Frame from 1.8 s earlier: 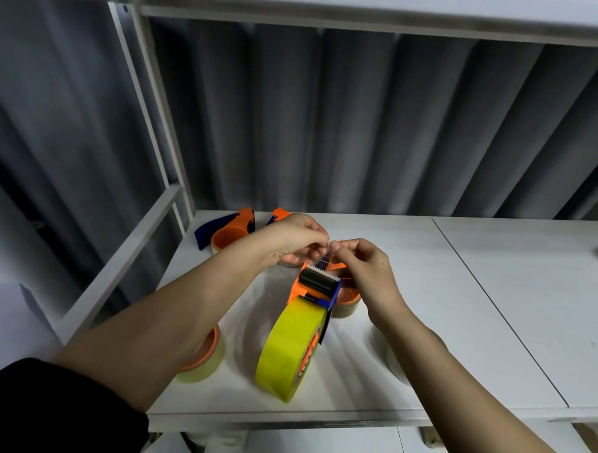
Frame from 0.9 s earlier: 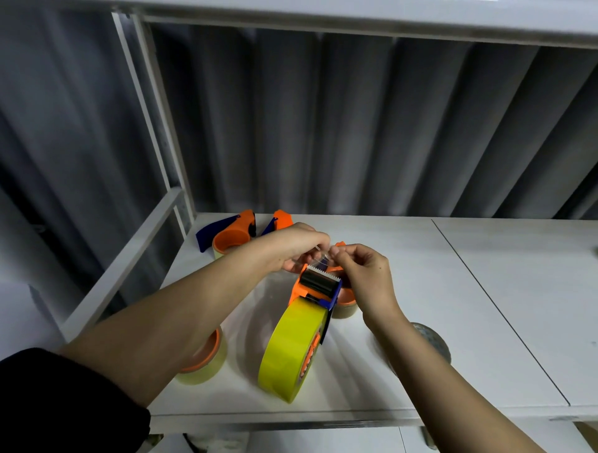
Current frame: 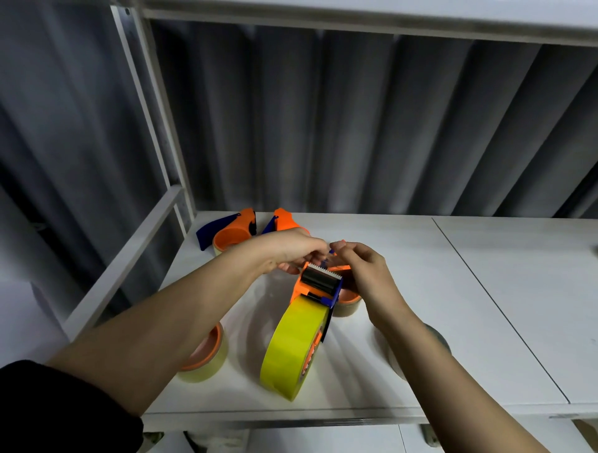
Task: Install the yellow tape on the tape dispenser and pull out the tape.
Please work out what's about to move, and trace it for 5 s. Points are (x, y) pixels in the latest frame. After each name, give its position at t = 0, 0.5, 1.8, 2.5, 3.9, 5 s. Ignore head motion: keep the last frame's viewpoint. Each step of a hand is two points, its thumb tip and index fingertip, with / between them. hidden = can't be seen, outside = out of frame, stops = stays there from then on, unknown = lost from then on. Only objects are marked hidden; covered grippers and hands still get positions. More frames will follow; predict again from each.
orange tape dispenser with yellow tape roll: (301, 332) (300, 331) (300, 333) (299, 333) (304, 322) (293, 318)
left hand: (326, 250)/(326, 259) (324, 252)/(321, 260) (320, 263)/(312, 264) (322, 274)/(320, 272) (313, 314)/(310, 308) (305, 300)/(309, 303)
right hand: (336, 245)/(327, 248) (332, 258)/(329, 262) (332, 269)/(326, 277) (335, 276)/(326, 269) (333, 269)/(313, 263) (318, 258)/(301, 260)

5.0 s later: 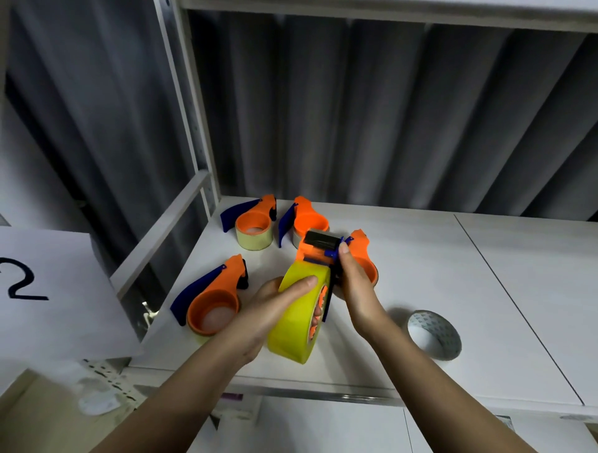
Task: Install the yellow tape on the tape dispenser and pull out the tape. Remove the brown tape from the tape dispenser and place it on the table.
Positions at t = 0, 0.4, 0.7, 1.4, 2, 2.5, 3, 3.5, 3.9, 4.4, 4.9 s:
orange tape dispenser with yellow tape roll: (306, 297) (298, 296) (298, 295) (305, 304) (300, 302) (301, 301) (303, 299) (317, 311) stops
orange and blue tape dispenser: (361, 257) (361, 257) (361, 257) (361, 257) (361, 257) (361, 257) (361, 257) (363, 252) (355, 246) (382, 257) (436, 256)
brown tape roll: (366, 283) (366, 283) (366, 283) (366, 283) (366, 283) (366, 283) (366, 283) (369, 283) (363, 271) (380, 257) (417, 254)
left hand: (319, 278)/(322, 281) (329, 295)/(310, 292) (331, 291)/(313, 287) (342, 335)/(322, 317) (344, 323)/(325, 303) (335, 330)/(322, 301) (344, 311)/(321, 293) (370, 270)/(356, 279) (370, 265)/(364, 274) (364, 245)/(368, 248) (365, 228)/(380, 236)
right hand: (333, 240)/(318, 243) (333, 278)/(323, 286) (318, 286)/(311, 297) (326, 298)/(320, 306) (326, 292)/(322, 307) (321, 297)/(326, 317) (345, 293)/(338, 292) (353, 301)/(370, 266) (352, 290)/(366, 261) (364, 265)/(386, 239) (389, 263)/(404, 231)

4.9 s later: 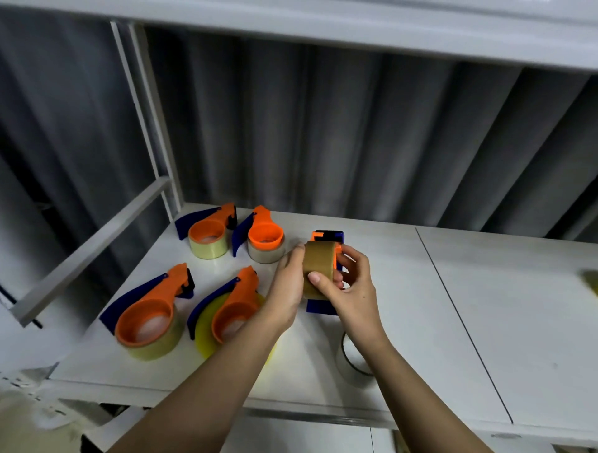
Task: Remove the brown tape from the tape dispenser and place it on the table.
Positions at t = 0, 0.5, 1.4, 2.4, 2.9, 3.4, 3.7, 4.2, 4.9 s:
orange and blue tape dispenser: (323, 271) (316, 263) (308, 249) (306, 233) (305, 228) (293, 234) (308, 271) (309, 283) (310, 283)
brown tape roll: (320, 268) (313, 258) (304, 246) (308, 236) (320, 240) (344, 250) (358, 276) (353, 296) (351, 300)
left hand: (302, 240)/(319, 248) (300, 228)/(305, 232) (286, 217)/(295, 221) (288, 196)/(301, 207) (301, 221)/(313, 223) (289, 222)/(295, 224) (303, 245)/(303, 244) (307, 267)/(307, 262) (305, 276)/(306, 271)
right hand: (312, 276)/(338, 243) (309, 257)/(330, 233) (306, 240)/(321, 221) (300, 227)/(317, 206) (308, 243)/(327, 206) (332, 243)/(358, 217) (341, 276)/(362, 246) (333, 294)/(358, 273) (330, 294)/(355, 275)

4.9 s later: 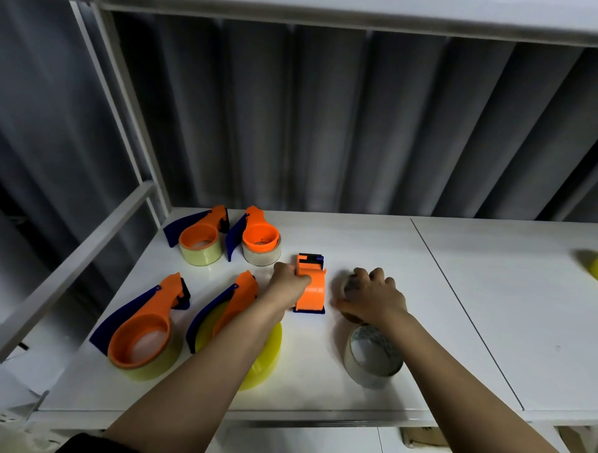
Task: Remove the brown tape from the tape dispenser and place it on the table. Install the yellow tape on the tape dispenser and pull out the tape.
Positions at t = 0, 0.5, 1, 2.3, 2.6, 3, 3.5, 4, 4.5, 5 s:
left hand: (306, 278)/(307, 273) (311, 243)/(302, 227) (344, 240)/(343, 227) (552, 275)/(542, 258) (594, 284)/(582, 268) outside outside outside outside outside
right hand: (333, 294)/(356, 272) (339, 282)/(361, 265) (398, 253)/(410, 246) (592, 286)/(594, 276) outside outside outside outside outside outside

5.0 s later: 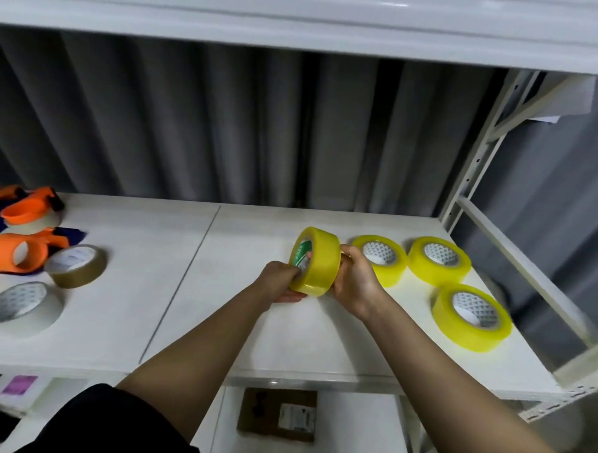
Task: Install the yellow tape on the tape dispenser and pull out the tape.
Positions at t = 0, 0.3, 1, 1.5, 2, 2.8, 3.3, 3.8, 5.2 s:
orange and blue tape dispenser: (33, 250) (33, 250) (33, 250) (33, 250) (44, 252) (45, 252) (5, 219) outside outside
yellow tape roll with green-printed core: (315, 262) (263, 253) (203, 242) (110, 226) (79, 224) (73, 219) (42, 209) outside outside
left hand: (300, 269)/(299, 272) (240, 252)/(243, 251) (135, 241)/(137, 241) (44, 225)/(49, 213) (19, 224)/(13, 222) (23, 227)/(24, 234) outside outside outside
right hand: (336, 249)/(314, 250) (266, 243)/(258, 244) (191, 227)/(196, 231) (76, 206)/(109, 214) (49, 205)/(72, 214) (44, 204)/(60, 210) (24, 188)/(21, 198) outside outside

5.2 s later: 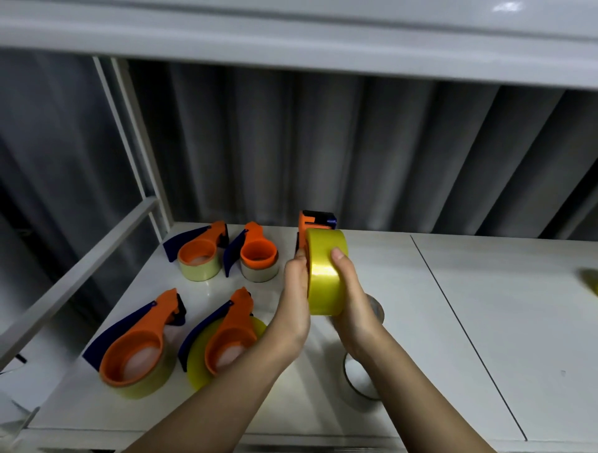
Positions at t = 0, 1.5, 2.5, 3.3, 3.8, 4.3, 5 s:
orange and blue tape dispenser: (313, 243) (292, 229) (312, 229) (305, 237) (296, 239) stops
yellow tape roll with green-printed core: (326, 272) (295, 258) (310, 258) (301, 264) (311, 274) stops
left hand: (307, 249)/(332, 244) (294, 268)/(310, 244) (303, 273)/(325, 239) (298, 247)/(320, 246) (285, 244)/(309, 254) (281, 243)/(300, 257) (283, 246)/(304, 255)
right hand: (329, 256)/(315, 250) (292, 291)/(323, 211) (295, 307)/(337, 212) (302, 286)/(319, 217) (304, 266)/(300, 218) (318, 250)/(298, 229) (325, 244)/(299, 228)

